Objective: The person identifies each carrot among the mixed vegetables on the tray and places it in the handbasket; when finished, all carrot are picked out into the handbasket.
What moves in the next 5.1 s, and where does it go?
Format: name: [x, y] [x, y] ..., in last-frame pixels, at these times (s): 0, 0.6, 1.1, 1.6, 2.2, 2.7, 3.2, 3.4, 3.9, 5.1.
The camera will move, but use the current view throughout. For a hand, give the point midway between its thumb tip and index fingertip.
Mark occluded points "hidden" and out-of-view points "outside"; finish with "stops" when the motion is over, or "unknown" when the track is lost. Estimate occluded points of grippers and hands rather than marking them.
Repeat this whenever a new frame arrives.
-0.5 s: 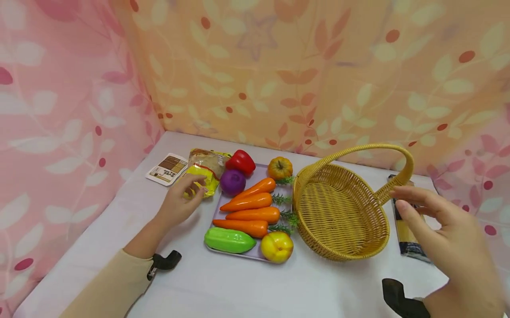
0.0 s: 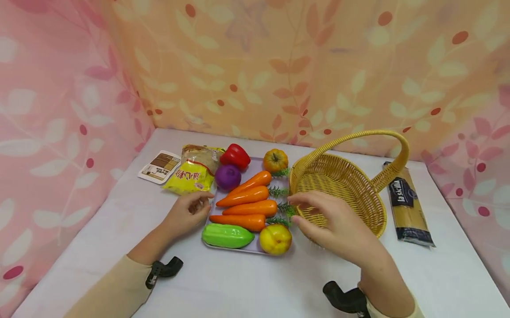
orange toy carrot: [241, 222] [241, 222] [241, 221] [241, 210] [296, 194] [362, 188] [382, 178] [372, 171] [344, 183] [333, 200]
right hand: [291, 212] [258, 218] [259, 224] [257, 211] [320, 202] [389, 204] [398, 188] [380, 186] [351, 195] [352, 193]

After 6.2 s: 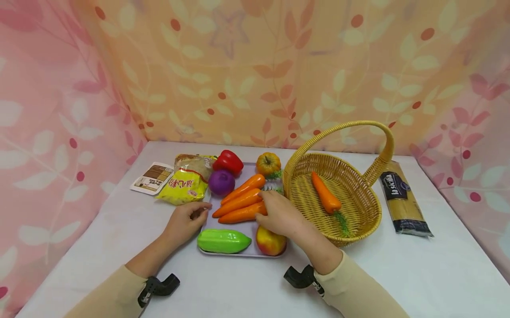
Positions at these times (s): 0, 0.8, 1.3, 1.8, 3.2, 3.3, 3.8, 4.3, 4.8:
orange toy carrot: [245, 213] [238, 206] [277, 191] [362, 182] [331, 188] [331, 189] [333, 195] stops
right hand: [254, 206] [251, 206] [296, 193] [380, 184] [339, 194] [339, 195] [345, 180] [322, 172] [252, 196]

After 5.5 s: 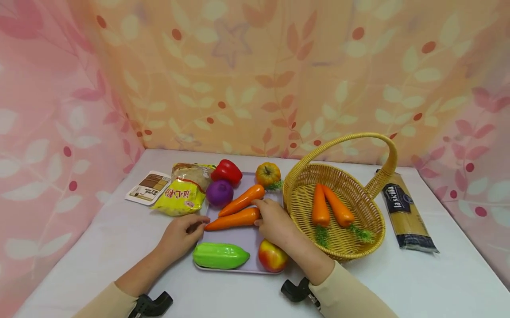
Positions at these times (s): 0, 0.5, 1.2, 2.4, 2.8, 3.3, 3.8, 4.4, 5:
orange toy carrot: [236, 220] [235, 214] [328, 185] [343, 201] [328, 209] stops
orange toy carrot: [245, 199] [245, 199] [245, 199] [245, 199] [245, 199] [245, 199] [245, 199] [240, 203] [239, 214]
right hand: [252, 212] [253, 211] [359, 194] [349, 210] [339, 218] [348, 201] [259, 202] [244, 201] [250, 211]

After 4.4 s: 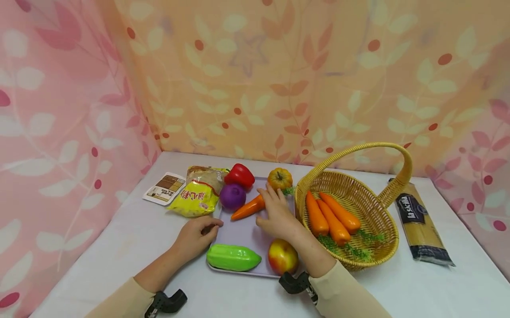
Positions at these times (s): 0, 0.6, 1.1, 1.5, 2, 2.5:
orange toy carrot: [253, 207] [252, 217] [245, 224] [245, 211] [347, 204] hidden
right hand: [256, 205] [262, 214] [258, 221] [254, 217] [366, 215] unknown

